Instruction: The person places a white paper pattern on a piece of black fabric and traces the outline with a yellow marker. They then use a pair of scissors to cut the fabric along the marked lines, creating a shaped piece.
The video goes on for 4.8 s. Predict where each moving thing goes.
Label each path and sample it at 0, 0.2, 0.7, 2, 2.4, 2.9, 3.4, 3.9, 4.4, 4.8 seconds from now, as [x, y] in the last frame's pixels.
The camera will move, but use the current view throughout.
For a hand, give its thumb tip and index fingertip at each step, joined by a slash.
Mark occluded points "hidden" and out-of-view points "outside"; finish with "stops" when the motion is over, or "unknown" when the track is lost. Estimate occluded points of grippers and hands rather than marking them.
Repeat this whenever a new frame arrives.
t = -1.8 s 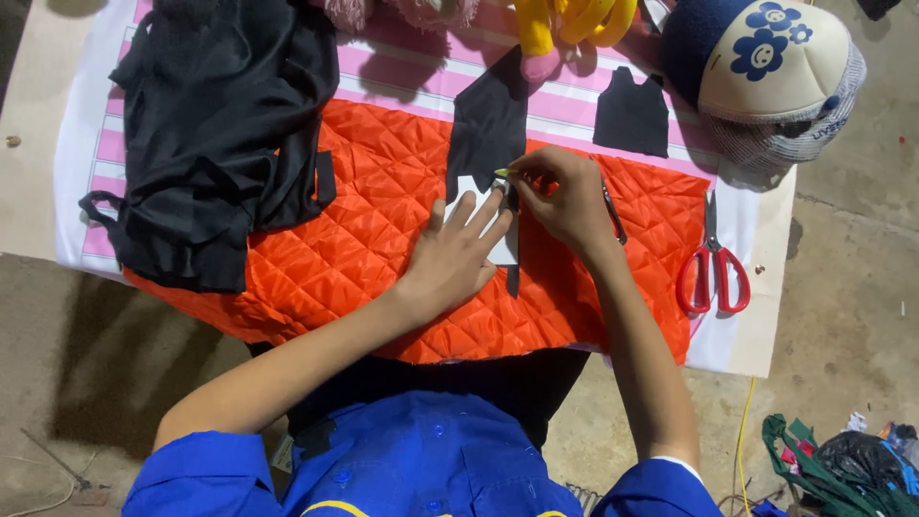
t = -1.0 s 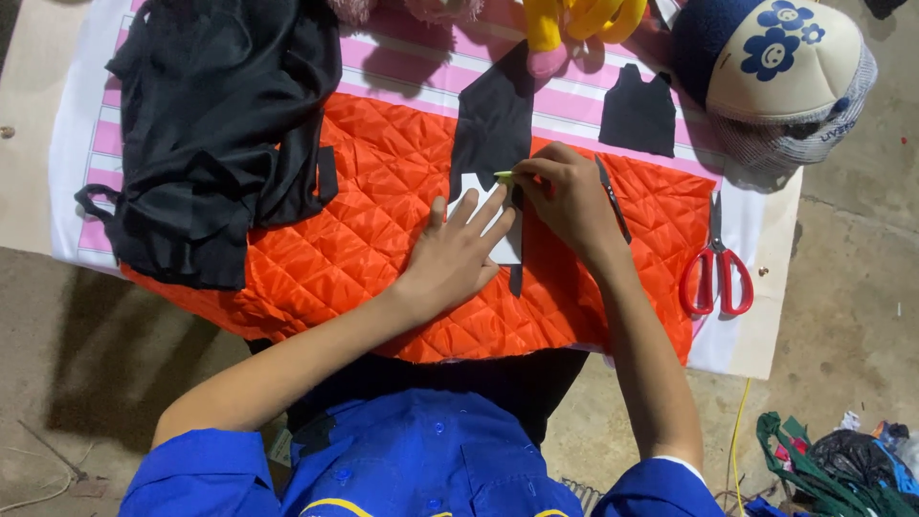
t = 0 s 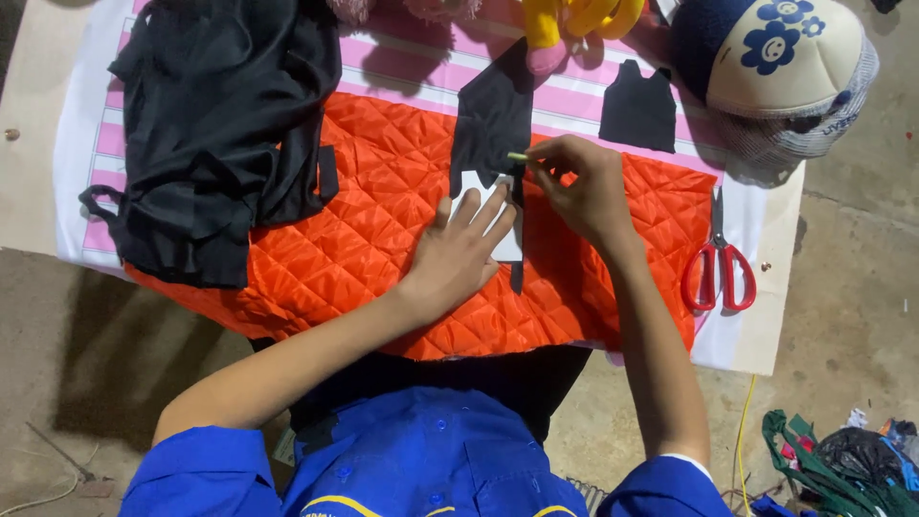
small yellow marker: [518, 157] [507, 166] [484, 170] [490, 189] [492, 182] [494, 174] [497, 165] hidden hidden hidden
left hand: [486, 252]/[509, 211] [487, 249]/[500, 215] [490, 254]/[478, 241] [491, 261]/[473, 255] [491, 254]/[508, 208] [502, 258]/[488, 239] [495, 256]/[506, 219] [496, 257]/[506, 206] [498, 254]/[482, 251] [497, 254]/[489, 242]
right hand: [535, 170]/[527, 151] [521, 166]/[510, 155] [494, 176]/[484, 163] [501, 187]/[492, 188] [516, 178]/[505, 179] [525, 163]/[508, 162] [508, 167]/[492, 156] [477, 179]/[464, 169] [485, 178]/[471, 168] [508, 178]/[490, 165]

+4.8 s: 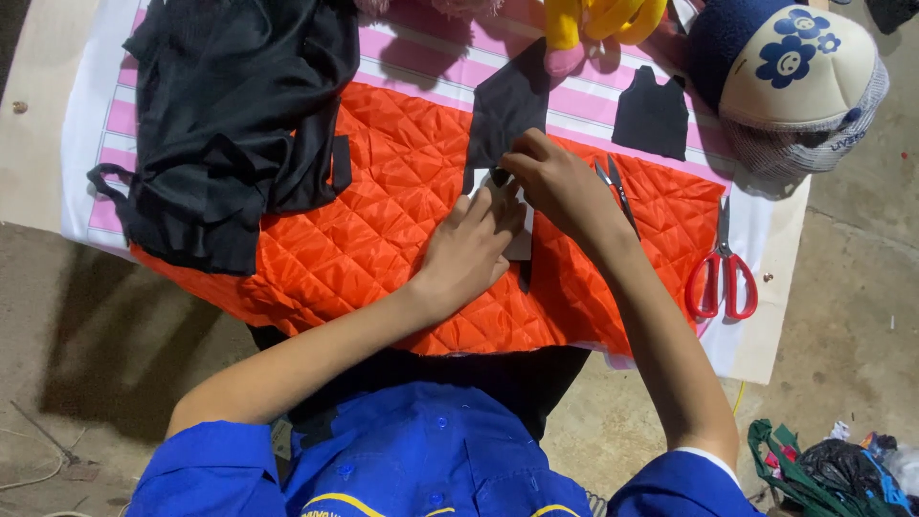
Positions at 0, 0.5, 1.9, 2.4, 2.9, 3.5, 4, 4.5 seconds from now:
white paper pattern: [498, 217] [500, 217] [501, 219] [499, 219] [498, 217] [405, 192] [385, 195] [446, 212]
small yellow marker: hidden hidden hidden hidden [496, 153] [515, 160] [530, 147] [534, 143]
left hand: [501, 250]/[493, 237] [499, 253]/[512, 205] [497, 254]/[517, 211] [510, 247]/[488, 255] [511, 250]/[498, 236] [449, 204]/[428, 190] [423, 195]/[395, 151] [466, 192]/[449, 168]
right hand: [518, 174]/[501, 160] [494, 171]/[482, 163] [478, 188]/[474, 190] [489, 164]/[482, 167] [505, 153]/[498, 143] [525, 163]/[522, 152] [541, 146]/[536, 139] [546, 145]/[540, 136]

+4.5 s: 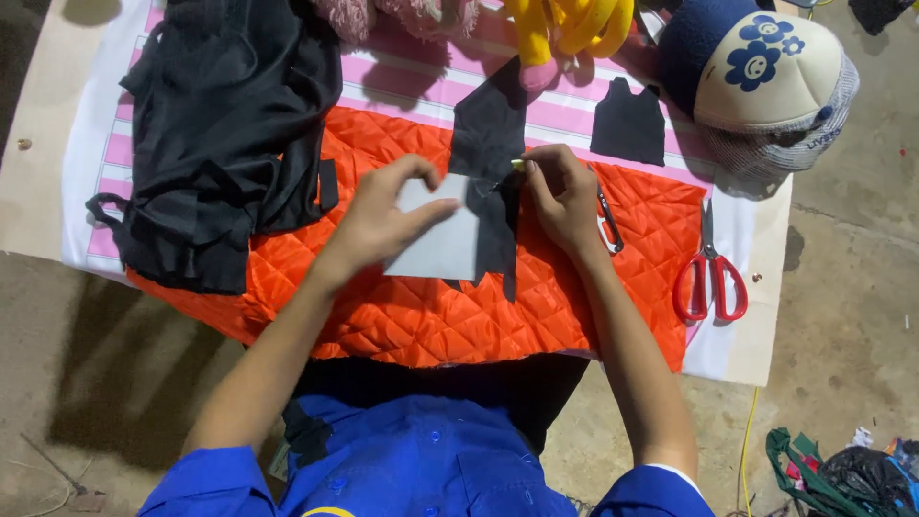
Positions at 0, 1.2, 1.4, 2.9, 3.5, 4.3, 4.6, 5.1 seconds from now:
white paper pattern: [437, 233] [480, 233] [480, 234] [485, 227] [483, 229] [478, 230] stops
small yellow marker: [518, 162] hidden hidden [484, 258] [485, 241] [486, 221] [482, 233] [485, 231]
left hand: [455, 213]/[437, 191] [460, 237]/[474, 177] [468, 239]/[473, 180] [466, 279]/[473, 170] [467, 286]/[473, 176] [469, 234]/[480, 170] [468, 264]/[482, 174] [468, 259]/[483, 174]
right hand: [530, 163]/[524, 155] [490, 244]/[485, 225] [493, 241]/[488, 227] [487, 266]/[491, 256] [492, 267]/[496, 262] [480, 251]/[476, 223] [483, 261]/[479, 239] [481, 260]/[481, 239]

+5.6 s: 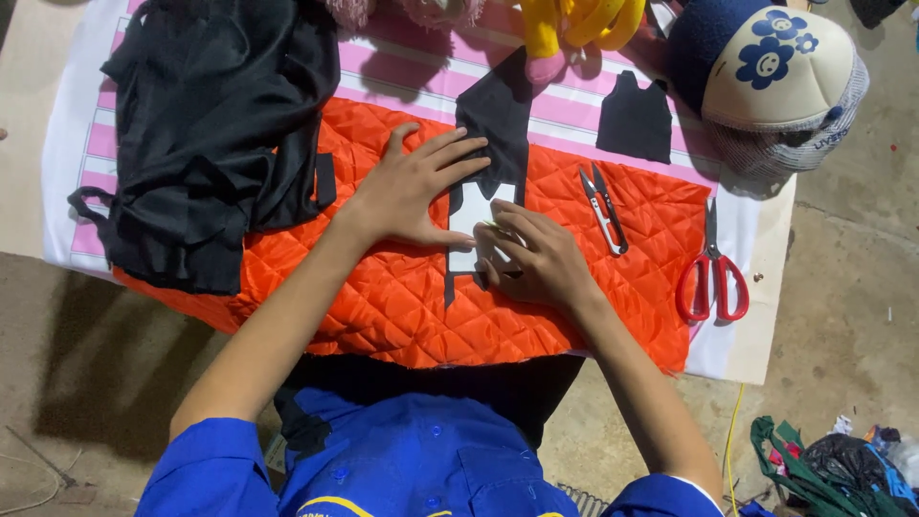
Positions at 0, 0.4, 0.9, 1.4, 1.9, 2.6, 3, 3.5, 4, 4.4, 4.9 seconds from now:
small yellow marker: [490, 225] [492, 223] [500, 214] [503, 210] [505, 208] [505, 207] [505, 207] [503, 207] [504, 208] [507, 204] [507, 201]
right hand: [484, 254]/[484, 229] [483, 255]/[484, 228] [497, 252]/[488, 219] [504, 253]/[487, 218] [503, 241]/[486, 213] [505, 238]/[491, 212] [504, 241]/[490, 212] [502, 238]/[489, 214] [501, 236]/[490, 212] [501, 240]/[489, 211] [504, 239]/[490, 204]

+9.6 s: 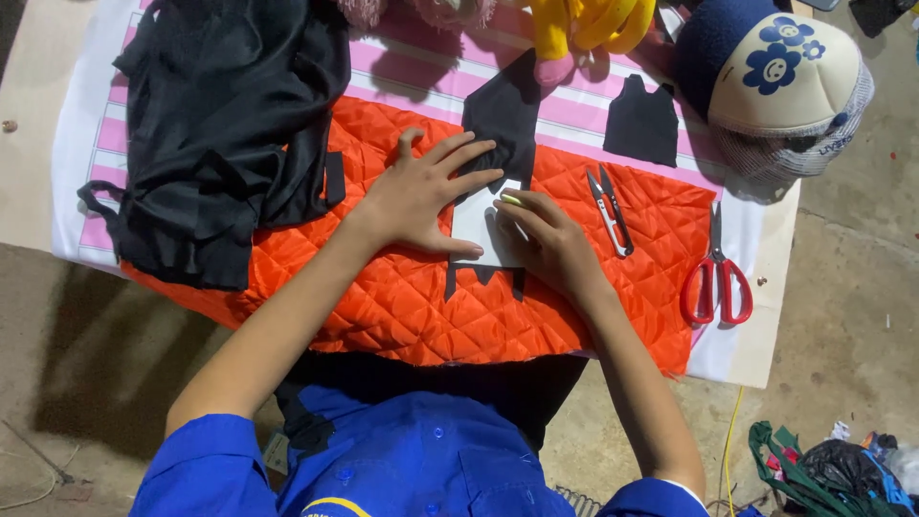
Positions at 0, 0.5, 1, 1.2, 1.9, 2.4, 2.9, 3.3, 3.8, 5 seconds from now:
small yellow marker: [511, 200] [506, 200] [505, 203] [504, 206] [507, 203] [466, 263] [460, 262] [467, 266] [503, 268] [516, 269]
left hand: [478, 260]/[497, 179] [478, 259]/[497, 178] [482, 250]/[491, 163] [484, 240]/[488, 161] [476, 264]/[472, 227] [476, 257]/[474, 231] [476, 257]/[472, 229] [477, 261]/[469, 231] stops
right hand: [508, 224]/[496, 205] [508, 223]/[497, 207] [508, 222]/[496, 210] [507, 220]/[494, 211] [514, 225]/[498, 211] [481, 266]/[472, 262] [474, 271]/[466, 262] [484, 272]/[475, 266] [519, 274]/[512, 274] [531, 274]/[525, 269]

